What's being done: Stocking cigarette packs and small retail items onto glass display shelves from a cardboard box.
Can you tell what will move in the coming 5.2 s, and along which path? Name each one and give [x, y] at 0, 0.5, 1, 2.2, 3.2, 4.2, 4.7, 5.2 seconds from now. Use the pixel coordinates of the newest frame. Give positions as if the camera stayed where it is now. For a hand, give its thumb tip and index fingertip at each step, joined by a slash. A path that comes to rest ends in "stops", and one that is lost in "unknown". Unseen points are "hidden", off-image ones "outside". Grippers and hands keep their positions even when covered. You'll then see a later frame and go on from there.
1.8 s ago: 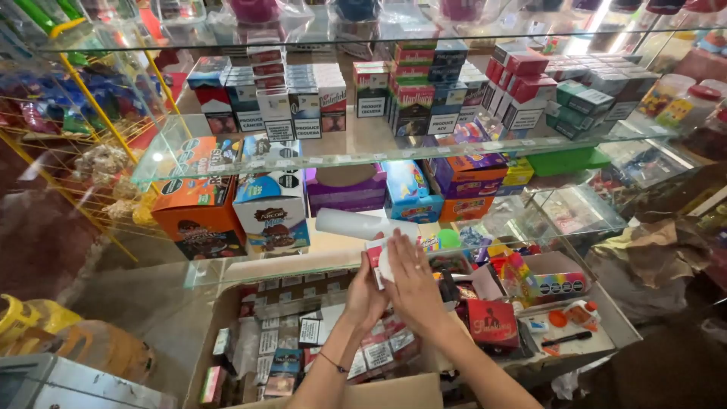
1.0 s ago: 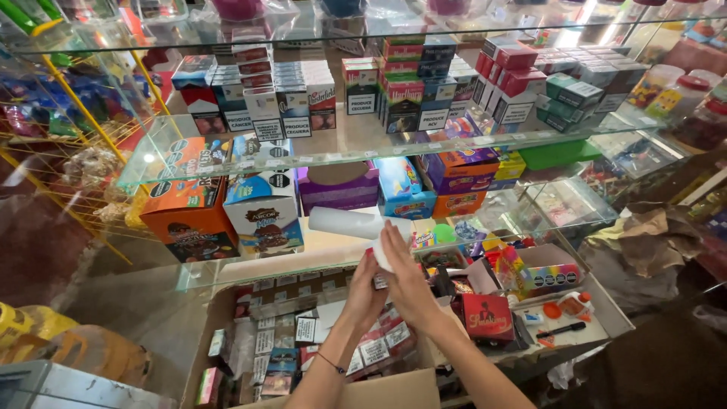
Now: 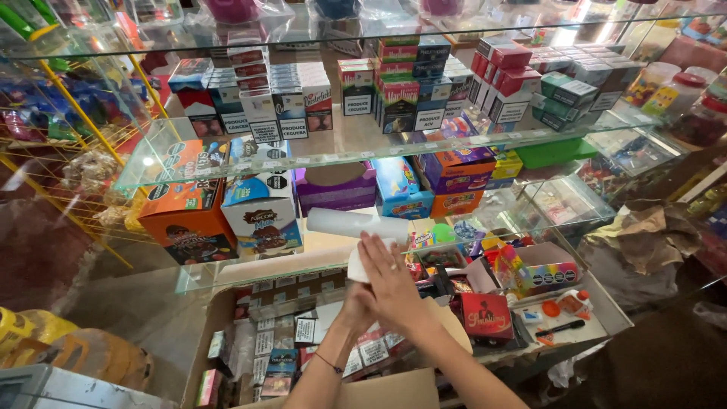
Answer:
white wiping tissue: [358, 266] [396, 244] [387, 282] hidden hidden hidden hidden hidden
red and white cigarette pack: [381, 271] [384, 269] [369, 254] [663, 123] [634, 49] [618, 47] hidden hidden
left hand: [366, 257]/[392, 257] [363, 255]/[392, 250] [353, 256]/[374, 244] [533, 181]/[535, 139] [510, 162]/[506, 133] [565, 121]/[496, 75] [577, 116]/[510, 67] [472, 239]/[469, 234]
right hand: [351, 294]/[356, 246] [405, 243]/[392, 236] [391, 269]/[387, 256] [679, 133]/[683, 122] [635, 55]/[634, 50] [623, 53]/[614, 55] [621, 62]/[615, 65] [674, 87]/[678, 78]

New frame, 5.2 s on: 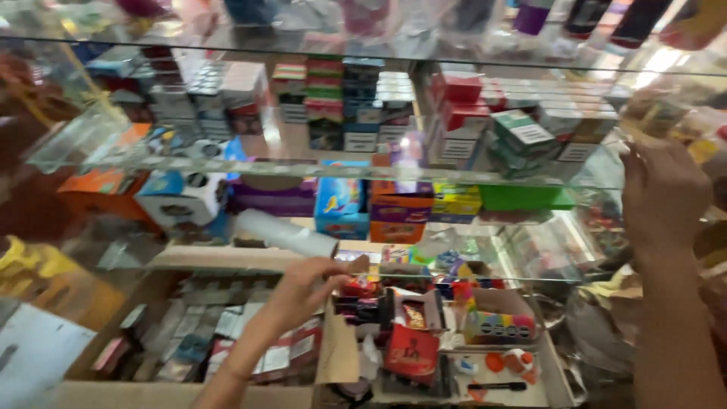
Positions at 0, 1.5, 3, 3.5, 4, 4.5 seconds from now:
white wiping tissue: hidden [297, 330] hidden [274, 266] [272, 304] [289, 300]
red and white cigarette pack: hidden [289, 306] [287, 269] [273, 276] [286, 272] [274, 259]
left hand: [346, 281]/[350, 274] [276, 367]/[282, 290] [280, 273]/[295, 253] [280, 281]/[285, 262] [287, 285]/[288, 265] [271, 266]/[278, 255]
right hand: [628, 154]/[633, 145] [297, 312]/[307, 288] [319, 308]/[290, 269] [276, 296]/[259, 273] [278, 284]/[280, 252] [301, 325]/[294, 287]

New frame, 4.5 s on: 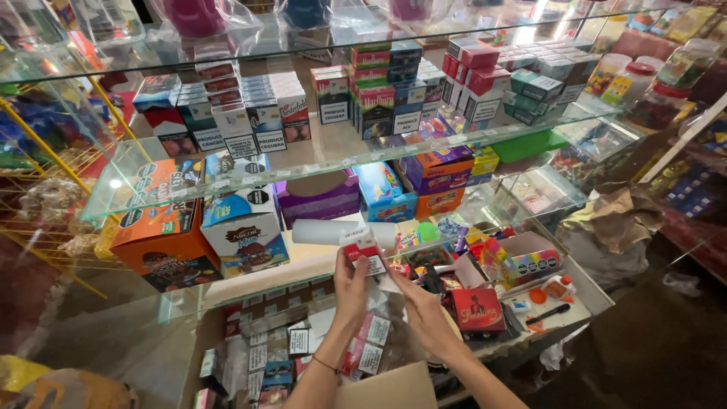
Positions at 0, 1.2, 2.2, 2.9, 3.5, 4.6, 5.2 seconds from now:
white wiping tissue: [389, 283] hidden [462, 289] hidden hidden hidden hidden
red and white cigarette pack: [362, 250] [383, 254] [421, 276] [621, 77] [597, 46] hidden hidden
left hand: [365, 257]/[362, 247] [377, 267]/[385, 246] [423, 293]/[415, 261] [417, 303]/[383, 274] [411, 302]/[361, 284] [365, 323]/[343, 304] [375, 326]/[359, 326]
right hand: [409, 302]/[390, 270] [398, 264]/[404, 236] [446, 270]/[449, 251] [647, 82]/[634, 78] [612, 52]/[605, 58] [523, 233]/[516, 226] [381, 325]/[378, 315]

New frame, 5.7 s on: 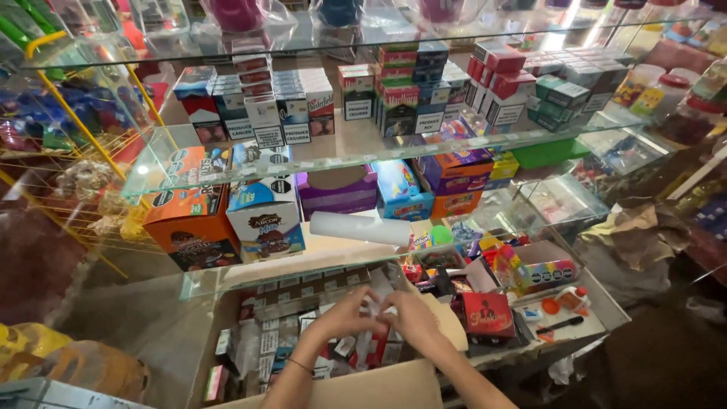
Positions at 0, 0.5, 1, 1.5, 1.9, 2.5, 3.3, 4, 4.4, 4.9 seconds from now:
white wiping tissue: hidden hidden [417, 306] [431, 286] [426, 286] [429, 306] [437, 297] [403, 284] [408, 286] [414, 287]
plastic-wrapped bundle of red Pier cigarette packs: [373, 331] [389, 295] [385, 304] [395, 298] [387, 287] [375, 294] [382, 324] [385, 324] stops
left hand: [385, 330]/[379, 306] [385, 314]/[384, 279] [382, 319]/[389, 286] [385, 313]/[382, 274] [387, 303]/[369, 268] [361, 282]/[348, 262] [361, 276]/[368, 280] [363, 274]/[369, 276] [365, 276]/[373, 276] [372, 270]/[379, 272]
right hand: [382, 317]/[382, 314] [389, 310]/[386, 303] [394, 291]/[395, 289] [409, 264]/[405, 262] [402, 269]/[404, 273] [409, 278]/[406, 283] [413, 272]/[400, 273] [382, 275]/[381, 280] [388, 289]/[389, 288] [393, 288]/[393, 285]

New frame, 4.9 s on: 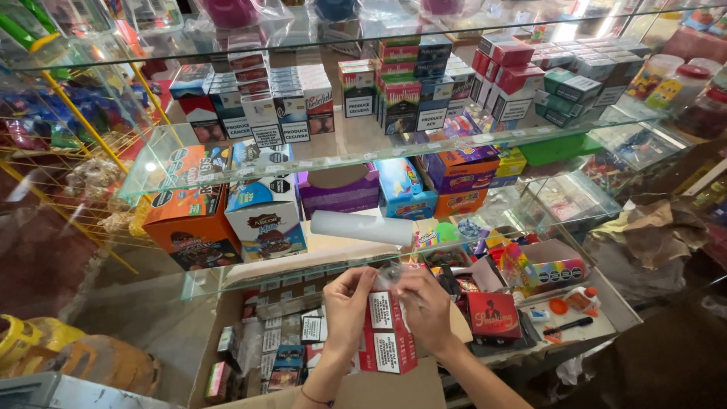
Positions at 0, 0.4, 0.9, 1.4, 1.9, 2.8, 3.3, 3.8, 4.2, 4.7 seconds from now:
white wiping tissue: [416, 290] [421, 291] hidden hidden hidden [414, 302] [408, 273] [415, 307] [406, 306] [423, 296]
plastic-wrapped bundle of red Pier cigarette packs: [386, 332] [392, 333] [391, 328] [398, 302] [382, 299] [363, 281] [388, 309] [359, 277] [356, 274] [372, 293]
left hand: [373, 272]/[380, 274] [370, 274]/[377, 279] [372, 285]/[381, 288] [402, 308]/[387, 283] [373, 298]/[377, 289] [359, 291]/[355, 281] [383, 296]/[376, 291] [387, 295]/[378, 300] [385, 299]/[375, 298] [365, 298]/[347, 258]
right hand: [394, 291]/[394, 287] [406, 277]/[405, 282] [404, 281]/[394, 283] [415, 270]/[412, 289] [413, 246]/[402, 253] [378, 265]/[400, 291] [372, 268]/[402, 295] [386, 261]/[401, 289] [385, 259]/[400, 287] [400, 255]/[410, 275]

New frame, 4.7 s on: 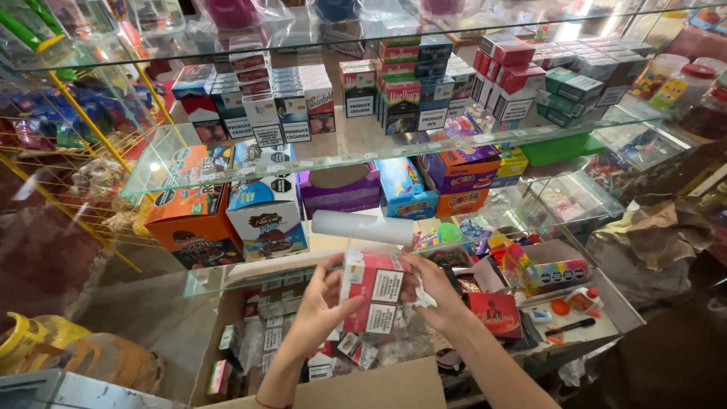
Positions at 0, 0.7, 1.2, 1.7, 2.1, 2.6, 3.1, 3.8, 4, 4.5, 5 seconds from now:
white wiping tissue: [423, 295] [420, 287] [399, 287] [413, 276] [414, 281] [425, 270] [436, 259] [434, 278] [442, 292] [428, 285] [423, 281]
plastic-wrapped bundle of red Pier cigarette packs: [371, 292] [359, 283] [367, 317] [369, 307] [372, 293] [384, 305] [396, 296] [378, 270] [376, 265] [368, 257] [359, 262]
left hand: [364, 297]/[347, 257] [368, 303]/[342, 264] [383, 313]/[368, 274] [388, 338]/[353, 327] [387, 308]/[352, 320] [360, 256]/[351, 242] [369, 244]/[353, 271] [365, 264]/[346, 288] [361, 274]/[341, 296] [357, 272]/[339, 292] [317, 258]/[325, 284]
right hand: [400, 255]/[410, 274] [382, 261]/[379, 261] [364, 295]/[365, 292] [381, 287]/[383, 289] [390, 271]/[389, 270] [400, 262]/[392, 263] [406, 238]/[396, 240] [395, 268]/[390, 263] [408, 263]/[415, 274] [403, 242]/[403, 257] [417, 235]/[414, 240]

